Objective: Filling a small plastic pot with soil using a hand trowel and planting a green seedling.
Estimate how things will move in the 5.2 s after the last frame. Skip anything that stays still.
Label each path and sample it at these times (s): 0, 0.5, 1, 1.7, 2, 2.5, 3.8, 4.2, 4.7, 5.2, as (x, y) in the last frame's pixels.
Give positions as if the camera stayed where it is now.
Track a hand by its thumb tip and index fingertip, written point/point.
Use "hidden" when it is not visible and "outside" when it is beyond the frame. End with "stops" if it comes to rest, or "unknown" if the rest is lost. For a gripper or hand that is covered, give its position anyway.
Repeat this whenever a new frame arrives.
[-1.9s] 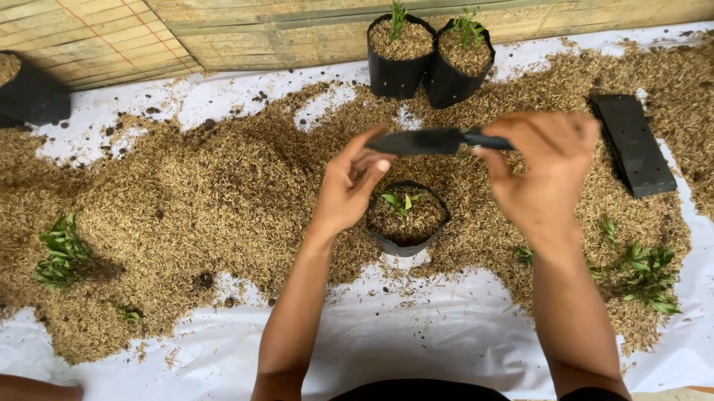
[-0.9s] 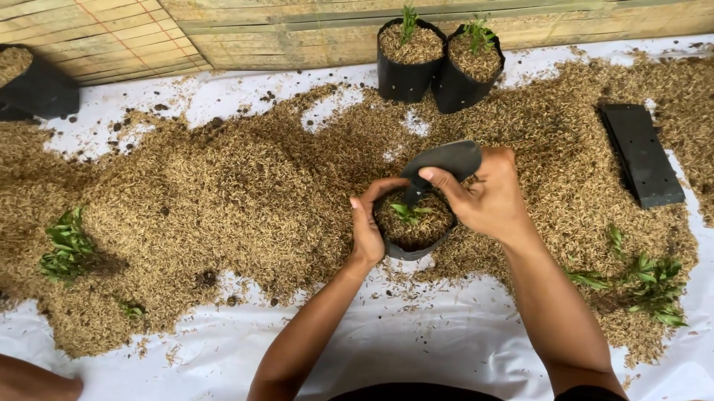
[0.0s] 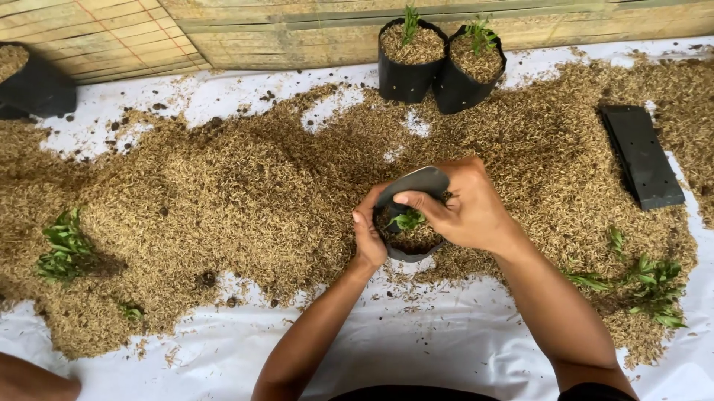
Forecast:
black hand trowel: (411, 187) (411, 182) (425, 172) (478, 172) (477, 189) (466, 203) (436, 229) (466, 214) (492, 200) (489, 191)
left hand: (352, 211)/(407, 183) (352, 202)/(403, 179) (367, 188)/(412, 173) (414, 237)/(419, 192) (414, 224)/(411, 221) (419, 213)/(417, 209) (413, 205)/(413, 201) (418, 208)/(417, 203) (419, 211)/(417, 209) (415, 211)/(412, 209)
right hand: (407, 196)/(396, 195) (404, 185)/(395, 184) (418, 177)/(410, 177) (468, 174)/(460, 175) (468, 187)/(459, 191) (456, 191)/(449, 197) (432, 217)/(422, 223) (455, 208)/(448, 206) (480, 198)/(475, 199) (482, 192)/(475, 192)

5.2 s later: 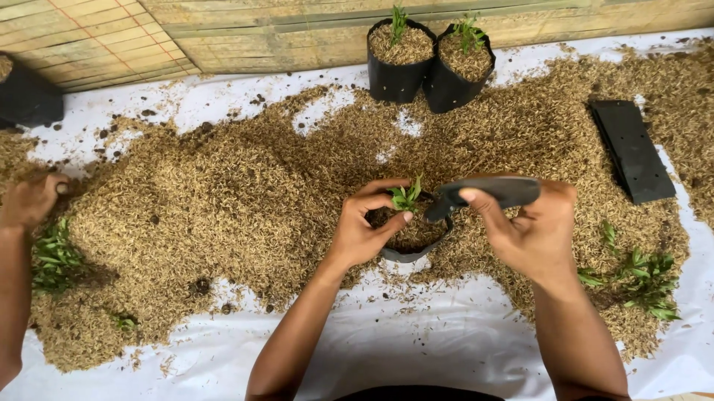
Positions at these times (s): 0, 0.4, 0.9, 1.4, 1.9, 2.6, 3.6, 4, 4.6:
black hand trowel: (482, 192) (461, 176) (470, 182) (425, 159) (399, 183) (430, 219) (439, 182) (427, 169) (445, 167)
left hand: (409, 213)/(406, 211) (410, 220)/(409, 214) (347, 209)/(403, 179) (343, 210)/(392, 176) (333, 225)/(378, 182) (345, 217)/(397, 187) (350, 223)/(399, 189) (350, 218)/(396, 185) (357, 223)/(393, 186)
right hand: (474, 193)/(467, 193) (448, 177)/(442, 176) (460, 185)/(453, 181) (416, 169)/(407, 168) (393, 191)/(381, 189) (422, 212)/(415, 210) (433, 189)/(425, 190) (418, 177)/(407, 175) (437, 173)/(427, 172)

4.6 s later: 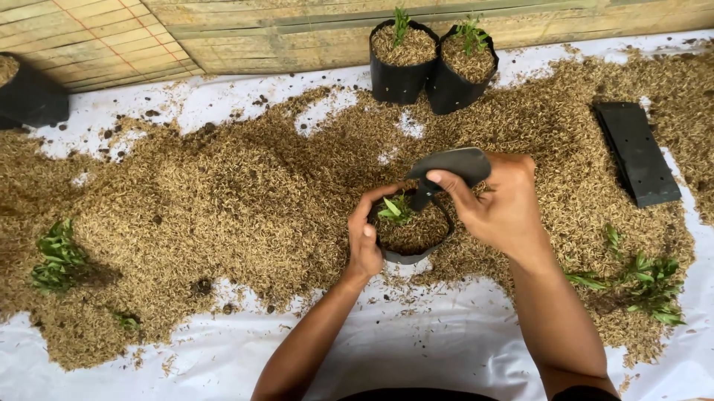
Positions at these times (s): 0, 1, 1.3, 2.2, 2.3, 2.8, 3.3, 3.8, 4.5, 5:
black hand trowel: (446, 169) (450, 214) (444, 230) (443, 177) (445, 176) (402, 179) (452, 177) (471, 207) (418, 231) (459, 210)
left hand: (359, 225)/(395, 188) (411, 213)/(407, 209) (411, 213)/(408, 207) (343, 211)/(396, 185) (343, 211)/(394, 184) (343, 216)/(394, 192) (386, 218)/(406, 188) (410, 218)/(413, 212) (420, 212)/(423, 201) (420, 213)/(421, 203)
right hand: (439, 175)/(429, 174) (442, 208)/(434, 212) (432, 222)/(426, 224) (436, 181)/(428, 182) (435, 179)/(427, 181) (394, 185)/(384, 186) (440, 180)/(432, 180) (457, 206)/(453, 206) (409, 224)/(404, 226) (448, 205)/(444, 207)

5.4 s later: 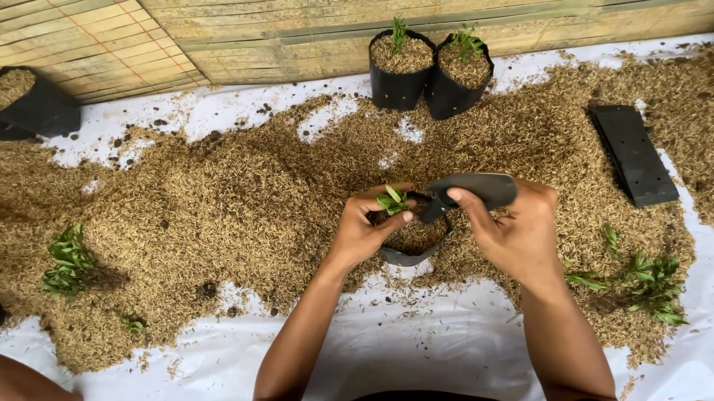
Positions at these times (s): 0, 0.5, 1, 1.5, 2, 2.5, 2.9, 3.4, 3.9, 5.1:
black hand trowel: (466, 190) (457, 166) (403, 121) (384, 148) (440, 182) (429, 189) (423, 184) (452, 196) (460, 130) (482, 189)
left hand: (412, 216)/(413, 204) (412, 223)/(412, 206) (403, 235)/(402, 209) (399, 233)/(396, 214) (408, 245)/(403, 223) (410, 248)/(404, 228) (409, 246)/(402, 227) (403, 242)/(395, 215) (365, 209)/(368, 207) (403, 223)/(399, 212)
right hand: (458, 193)/(452, 191) (443, 182)/(430, 172) (418, 133)/(426, 118) (407, 155)/(407, 157) (475, 189)/(478, 194) (462, 199)/(453, 190) (457, 199)/(452, 191) (485, 201)/(487, 201) (483, 136)/(489, 127) (521, 214)/(515, 183)

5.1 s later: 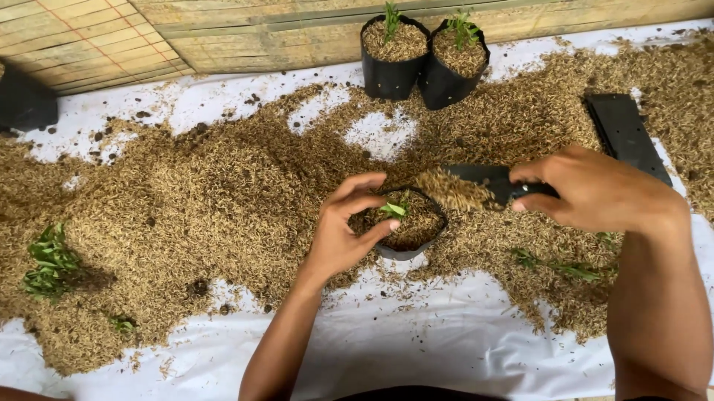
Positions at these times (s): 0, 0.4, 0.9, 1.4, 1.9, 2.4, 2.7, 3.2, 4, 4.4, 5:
black hand trowel: (477, 184) (451, 224) (457, 236) (484, 140) (480, 172) (439, 174) (411, 173) (416, 189) (408, 190) (407, 197) (460, 165)
left hand: (397, 221)/(392, 209) (391, 212)/(388, 211) (392, 214)/(389, 214) (339, 218)/(379, 188) (351, 231)/(382, 189) (344, 223)/(389, 188) (344, 224)/(391, 190) (342, 223)/(386, 187) (342, 222)/(389, 189) (343, 223)/(392, 188) (384, 231)/(395, 186)
right hand: (517, 210)/(510, 178) (489, 249)/(476, 231) (498, 255)/(484, 227) (502, 167)/(489, 162) (446, 197)/(447, 179) (415, 191)/(413, 186) (391, 198)/(387, 191) (398, 201)/(394, 195) (385, 207)/(381, 202) (386, 214)/(382, 212) (429, 182)/(429, 177)

